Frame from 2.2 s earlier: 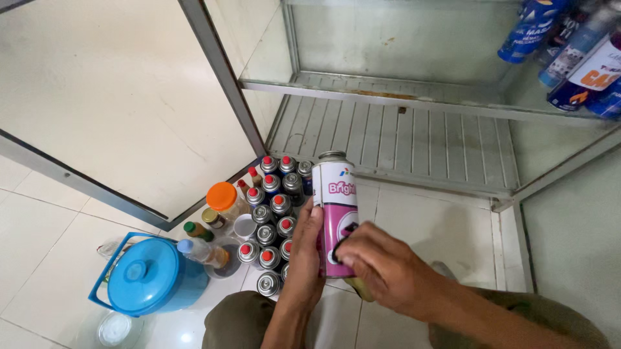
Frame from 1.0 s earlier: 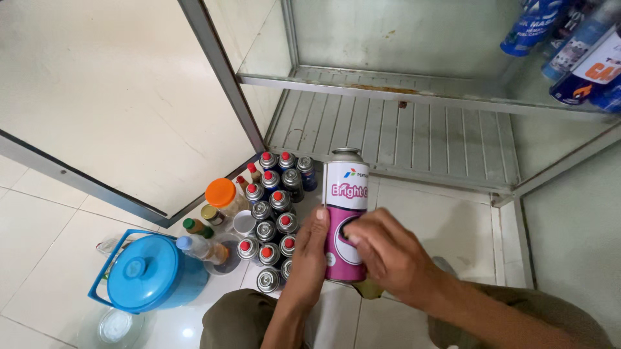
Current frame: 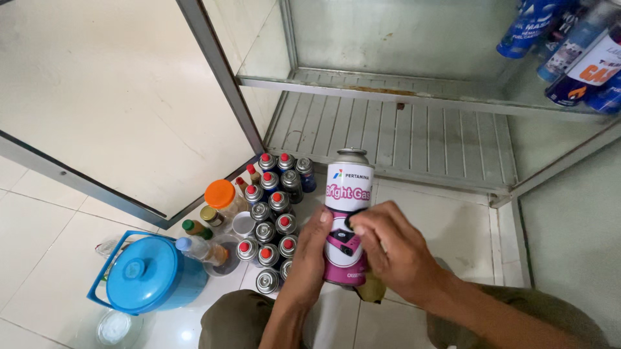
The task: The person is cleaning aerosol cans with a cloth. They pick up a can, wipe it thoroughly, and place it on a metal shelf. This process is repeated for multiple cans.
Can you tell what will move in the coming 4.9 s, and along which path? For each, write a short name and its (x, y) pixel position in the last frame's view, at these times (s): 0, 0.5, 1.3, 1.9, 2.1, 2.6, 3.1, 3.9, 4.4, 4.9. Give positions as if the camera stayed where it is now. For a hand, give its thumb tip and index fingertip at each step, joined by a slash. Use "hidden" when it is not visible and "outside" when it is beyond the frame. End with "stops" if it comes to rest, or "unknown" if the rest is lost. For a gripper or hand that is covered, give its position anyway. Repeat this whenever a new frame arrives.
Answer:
pink and white Bright Gas can: (347, 215) (346, 215) (335, 207) (340, 210) (341, 210) (349, 211) (351, 215) (340, 209) stops
yellow-green and black cloth: (372, 289) (370, 283) (353, 280) (366, 287) (358, 290) (372, 288) (364, 291) (356, 289) (359, 284) (357, 289)
left hand: (324, 214)/(347, 209) (327, 216)/(335, 198) (323, 211)/(337, 203) (319, 210)/(338, 198) (320, 205)/(341, 205) (335, 216)/(350, 208) (335, 215)/(347, 200) (326, 214)/(338, 204) stops
right hand: (358, 230)/(356, 222) (361, 221)/(359, 211) (346, 259)/(340, 250) (352, 234)/(350, 223) (349, 234)/(347, 226) (359, 227)/(359, 218) (363, 221)/(362, 212) (348, 251)/(345, 239) (349, 249)/(347, 237) (353, 243)/(350, 231)

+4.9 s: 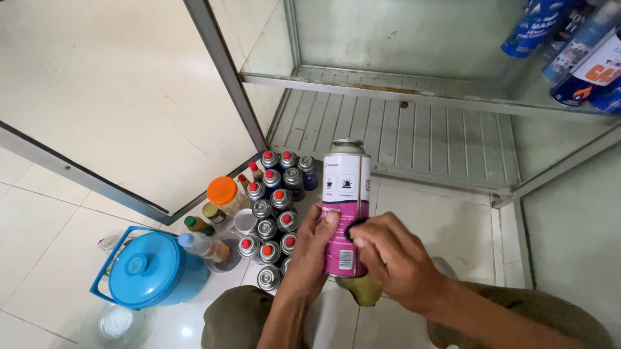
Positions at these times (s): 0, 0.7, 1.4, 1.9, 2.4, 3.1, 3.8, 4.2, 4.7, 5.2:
pink and white Bright Gas can: (345, 207) (355, 210) (350, 206) (380, 184) (451, 173) (541, 139) (545, 71) (539, 52) (532, 46) (529, 42)
yellow-green and black cloth: (362, 289) (365, 292) (396, 247) (417, 282) (487, 258) (551, 221) (541, 138) (538, 118) (522, 119) (521, 121)
left hand: (328, 211)/(342, 203) (328, 212)/(353, 211) (350, 217)/(337, 191) (403, 216)/(365, 176) (480, 214)/(446, 160) (565, 170)/(557, 113) (568, 84)/(562, 36) (558, 63)/(547, 24) (547, 60)/(536, 20) (545, 54)/(536, 12)
right hand: (358, 244)/(355, 232) (365, 232)/(364, 223) (410, 191)/(403, 191) (391, 209)/(409, 191) (473, 196)/(490, 181) (568, 153)/(594, 139) (570, 73)/(597, 62) (565, 57)/(589, 43) (553, 55)/(569, 46) (548, 53)/(563, 42)

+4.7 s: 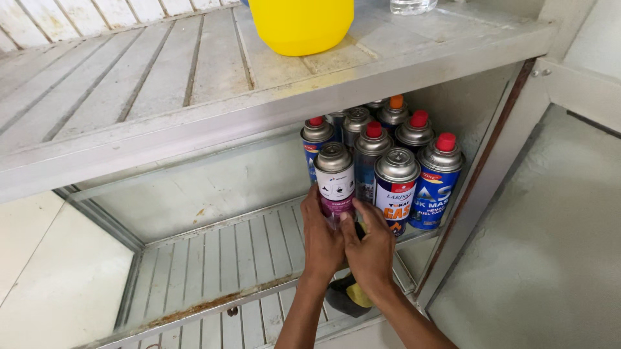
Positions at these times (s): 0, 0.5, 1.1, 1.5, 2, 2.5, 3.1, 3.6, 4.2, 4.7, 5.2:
pink and white Bright Gas can: (336, 185) (332, 181) (330, 174) (338, 183) stops
yellow-green and black cloth: (351, 295) (352, 292) (353, 288) (347, 289) outside outside outside outside outside outside outside
left hand: (346, 215)/(316, 183) (342, 208)/(312, 176) (339, 200)/(310, 170) (340, 209)/(306, 178) (275, 325)/(242, 299) outside outside outside outside outside outside
right hand: (346, 215)/(356, 199) (342, 211)/(351, 193) (340, 203)/(347, 184) (340, 216)/(343, 206) (309, 337)/(293, 312) outside outside outside outside outside outside

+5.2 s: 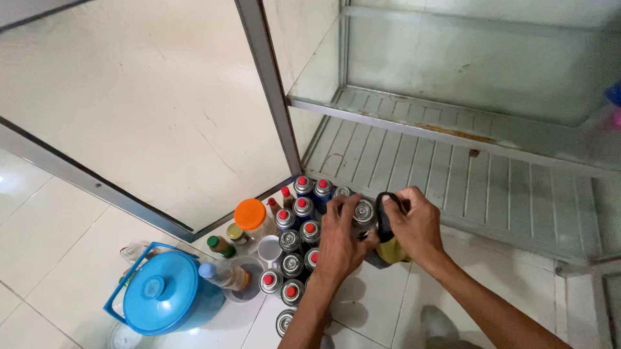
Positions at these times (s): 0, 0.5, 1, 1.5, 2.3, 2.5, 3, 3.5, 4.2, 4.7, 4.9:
yellow-green and black cloth: (387, 249) (413, 302) (415, 334) (418, 325) (421, 341) (417, 323) (411, 347) (407, 328) (411, 331) (412, 337) (416, 336)
black and grey gas can: (361, 218) (380, 242) (365, 270) (361, 273) (365, 285) (347, 279) (342, 282) (340, 284) (340, 282) (336, 283) (335, 283)
left hand: (372, 234)/(358, 194) (400, 264)/(379, 207) (392, 299)/(379, 227) (390, 300)/(379, 233) (399, 312)/(384, 238) (397, 301)/(382, 233) (386, 302)/(377, 247) (388, 304)/(378, 247) (392, 303)/(373, 248) (388, 304)/(375, 250) (390, 299)/(374, 245)
right hand: (386, 200)/(395, 200) (390, 232)/(395, 222) (399, 263)/(399, 257) (415, 248)/(413, 238) (396, 281)/(396, 270) (397, 273)/(401, 266) (389, 276)/(388, 266) (392, 271)/(391, 260) stops

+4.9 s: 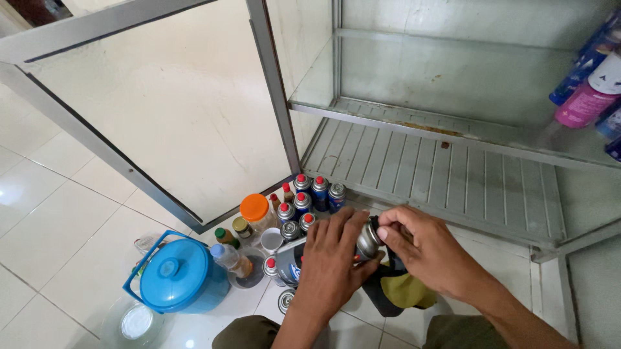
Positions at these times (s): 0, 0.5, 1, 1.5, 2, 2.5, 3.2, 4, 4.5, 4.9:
yellow-green and black cloth: (401, 291) (400, 284) (397, 291) (397, 282) (396, 289) (383, 288) (383, 290) (391, 286) (395, 285) (393, 291)
black and grey gas can: (328, 254) (348, 272) (351, 256) (355, 257) (348, 250) (348, 249) (347, 248) (352, 246) (356, 253) (356, 256)
left hand: (378, 260)/(364, 210) (385, 281)/(368, 230) (378, 261)/(351, 213) (386, 271)/(362, 218) (377, 255)/(352, 209) (375, 263)/(358, 215) (375, 261)/(356, 213) (379, 252)/(349, 208) (382, 264)/(360, 211) (387, 268)/(351, 218)
right hand: (380, 232)/(378, 225) (382, 240)/(378, 236) (385, 234)/(385, 227) (384, 229)/(381, 222) (383, 246)/(383, 238) (370, 235)/(369, 225) (370, 238)/(370, 225) (381, 231)/(378, 221) (387, 231)/(382, 223) (388, 232)/(382, 226)

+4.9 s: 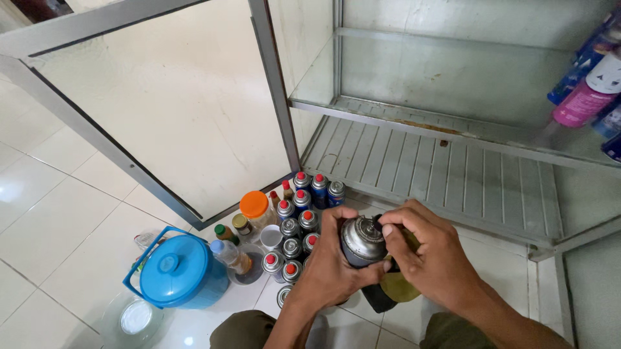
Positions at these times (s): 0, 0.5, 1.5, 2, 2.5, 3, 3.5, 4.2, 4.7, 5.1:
left hand: (387, 266)/(351, 216) (384, 254)/(359, 212) (379, 246)/(348, 206) (371, 241)/(354, 204) (372, 241)/(350, 204) (373, 240)/(349, 204) (362, 236)/(352, 202) (365, 238)/(353, 206) (368, 239)/(349, 208) (357, 234)/(351, 204)
right hand: (387, 230)/(382, 224) (387, 220)/(385, 216) (376, 242)/(372, 226) (382, 235)/(376, 221) (388, 224)/(382, 208) (385, 228)/(377, 215) (385, 233)/(376, 216) (389, 224)/(383, 210) stops

